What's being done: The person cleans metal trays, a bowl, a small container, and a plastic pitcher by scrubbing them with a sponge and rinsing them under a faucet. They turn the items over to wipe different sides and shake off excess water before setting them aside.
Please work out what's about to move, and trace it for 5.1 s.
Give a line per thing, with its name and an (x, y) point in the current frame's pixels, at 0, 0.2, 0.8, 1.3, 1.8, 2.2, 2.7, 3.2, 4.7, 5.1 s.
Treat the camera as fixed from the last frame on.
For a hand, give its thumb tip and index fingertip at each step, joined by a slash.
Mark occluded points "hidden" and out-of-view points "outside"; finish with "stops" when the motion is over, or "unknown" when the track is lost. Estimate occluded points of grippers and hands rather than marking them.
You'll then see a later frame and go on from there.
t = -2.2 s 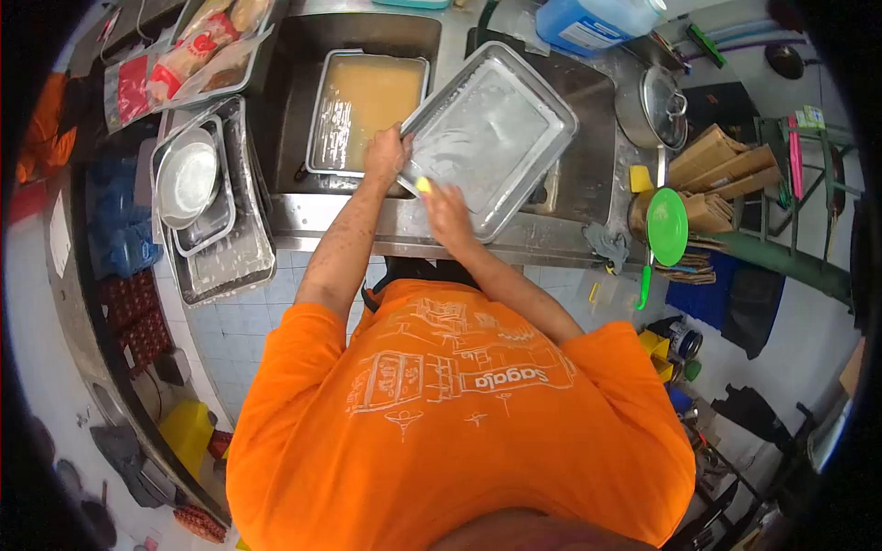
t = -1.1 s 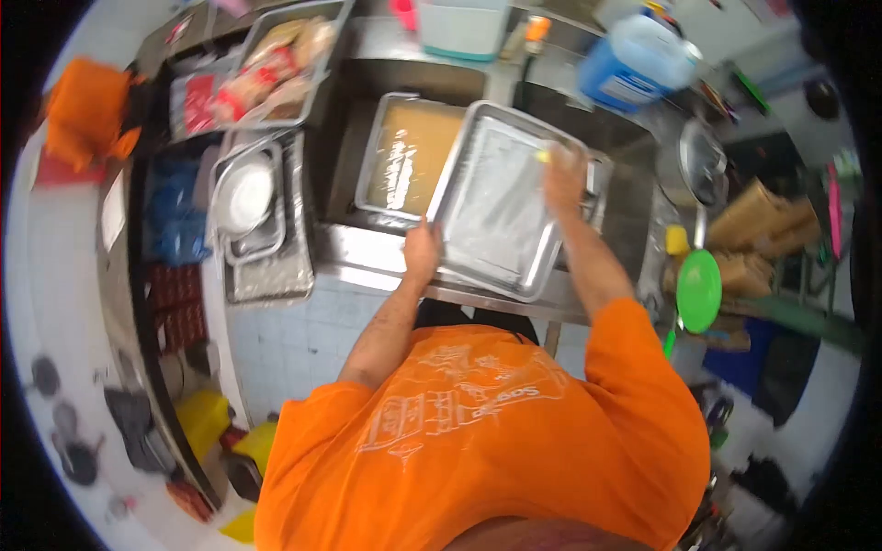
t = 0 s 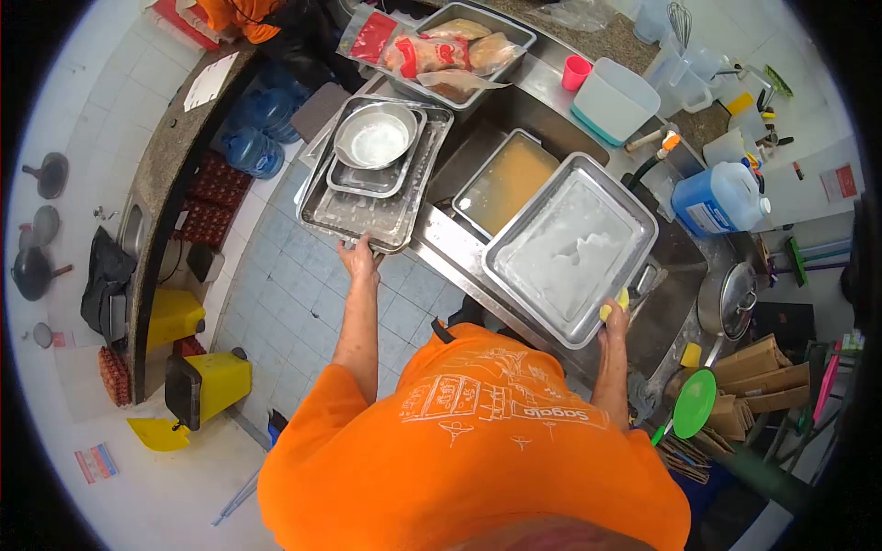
large metal tray: (571, 248) (549, 234) (485, 220) (389, 177) (410, 160) stops
yellow sponge: (615, 304) (603, 284) (563, 255) (434, 191) (509, 238) (635, 324) (614, 292) (642, 288) (607, 283) (603, 326)
stack of metal trays with a bowl: (373, 168) (372, 169) (331, 195) (291, 204) (366, 166) stops
small rectangular metal container: hidden (640, 280) (640, 280) (640, 280) (640, 280) (640, 280) (640, 280) (650, 272) (611, 253) (612, 282)
left hand: (370, 231)/(341, 238) (366, 236)/(359, 236) (309, 273)/(303, 264) (288, 291)/(276, 279) (352, 227)/(350, 230) (353, 229)/(355, 247) (473, 286)/(467, 293) (484, 321)/(478, 327) (578, 296)/(570, 300) (579, 301)/(572, 305)
right hand: (605, 300)/(610, 290) (594, 283)/(599, 271) (548, 255)/(547, 239) (420, 191)/(424, 184) (500, 234)/(502, 236) (629, 317)/(628, 325) (612, 287)/(624, 290) (639, 281)/(653, 293) (613, 269)/(612, 269) (605, 310)/(604, 315)

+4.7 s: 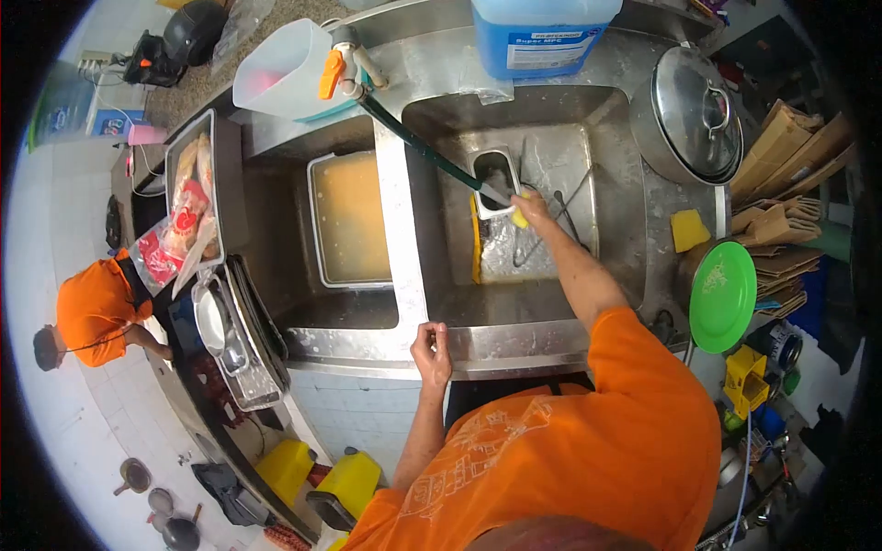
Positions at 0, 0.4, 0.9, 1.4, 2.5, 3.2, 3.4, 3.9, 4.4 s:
yellow sponge: (520, 216) (559, 255) (575, 251) (485, 280) (243, 83) (524, 192) (540, 258) (562, 241) (537, 274)
small rectangular metal container: (495, 182) (523, 207) stops
dark metal scoop: hidden (570, 211) (576, 232) (479, 286) (319, 256) (508, 241) (518, 250) (539, 261) (522, 282)
left hand: (443, 324)/(442, 331) (452, 326)/(451, 331) (464, 323)/(462, 326) (486, 303)/(476, 279) (305, 284)/(318, 282) (503, 275)/(502, 267) (517, 275)/(515, 269) (542, 295)/(543, 309) (543, 311)/(526, 309)
right hand: (512, 197)/(514, 193) (546, 238)/(553, 240) (574, 240)/(575, 240) (494, 294)/(496, 279) (243, 92)/(246, 68) (511, 182)/(516, 195) (547, 203)/(540, 222) (582, 199)/(565, 217) (523, 235)/(531, 235)

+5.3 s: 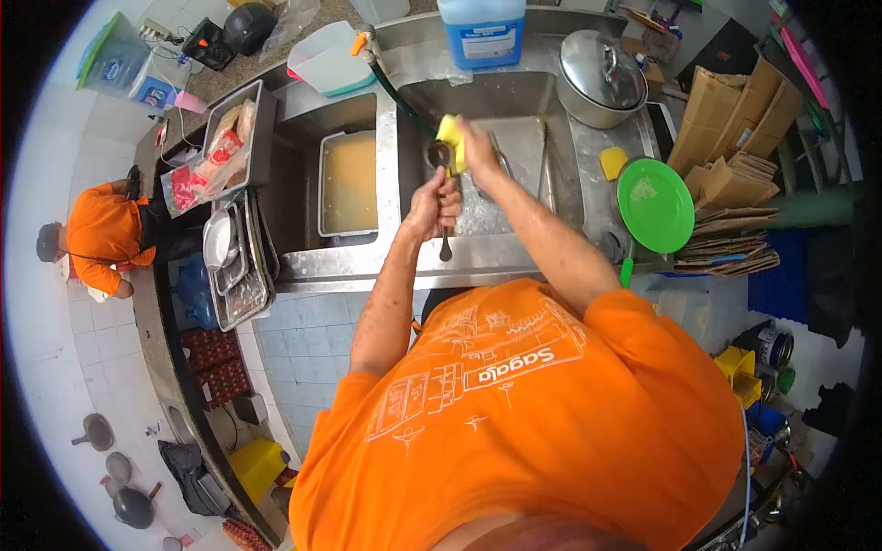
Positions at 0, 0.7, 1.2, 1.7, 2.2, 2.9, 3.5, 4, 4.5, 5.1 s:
yellow sponge: (451, 142) (464, 160) (483, 154) (468, 175) (474, 172) (465, 167) (511, 211) (496, 197) (503, 184) (510, 185)
dark metal scoop: (442, 186) (431, 196) (461, 180) (444, 190) (462, 179) (459, 200) (390, 188) (387, 187) (386, 199) (386, 199)
left hand: (441, 167)/(440, 193) (424, 180)/(441, 194) (456, 162)/(465, 168) (439, 182)/(447, 190) (462, 171)/(462, 185) (467, 176)/(468, 188) (390, 179)/(392, 189) (388, 189)/(379, 185) (432, 182)/(423, 174) (453, 200)/(446, 196)
right hand: (458, 121)/(449, 134) (461, 141)/(456, 147) (486, 142)/(482, 144) (469, 156)/(471, 165) (469, 164)/(460, 157) (457, 152)/(462, 161) (510, 192)/(511, 201) (495, 170)/(507, 169) (496, 158)/(502, 156) (504, 160)/(514, 157)

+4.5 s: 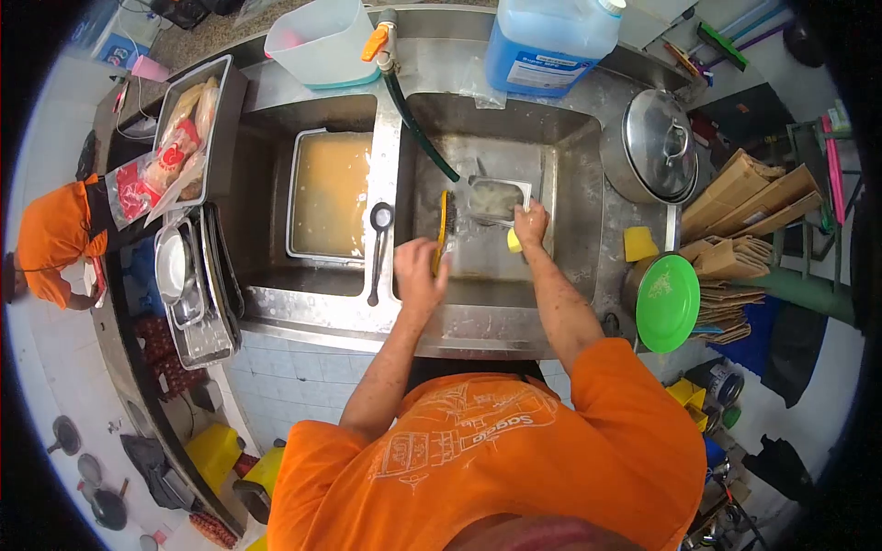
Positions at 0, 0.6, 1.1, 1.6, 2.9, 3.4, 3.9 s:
yellow sponge: (514, 240) (516, 233) (508, 228) hidden (443, 222) (443, 214) (457, 255)
small rectangular metal container: (498, 201) (493, 204) (482, 206) (548, 174) (445, 222) (462, 219) (433, 215)
left hand: (446, 257)/(437, 246) (460, 262)/(450, 254) (458, 263)/(448, 258) (486, 235)/(484, 241) (406, 199)/(443, 180) (411, 199)/(451, 182) (406, 207)/(438, 200)
right hand: (512, 209)/(518, 206) (516, 205)/(526, 200) (506, 203)/(516, 198) (574, 210)/(579, 218) (453, 231)/(453, 221) (439, 241)/(448, 220) (459, 263)/(456, 250)

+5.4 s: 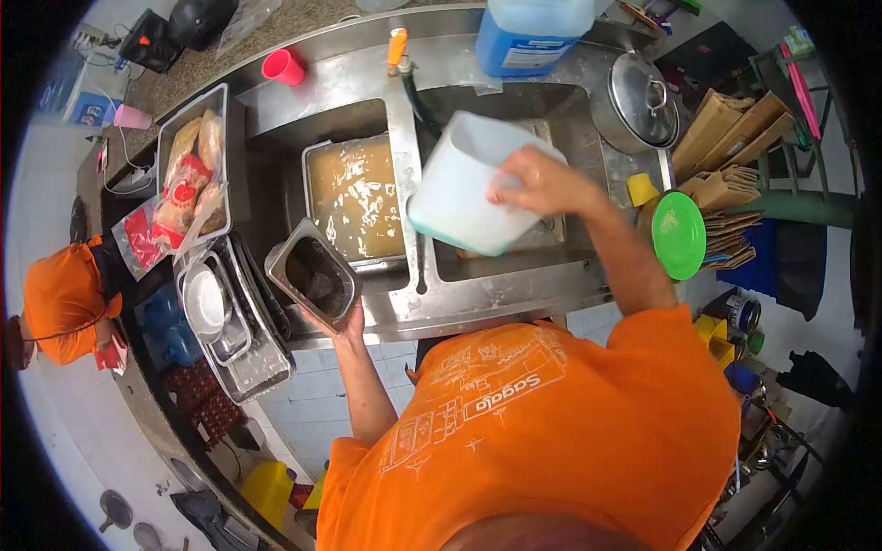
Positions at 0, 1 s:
small rectangular metal container: (314, 275) (448, 260)
translucent plastic tub with teal lid: (480, 183) (493, 219)
left hand: (298, 296)/(310, 266) (431, 270)/(445, 241)
right hand: (496, 199)/(497, 191) (469, 210)/(470, 207)

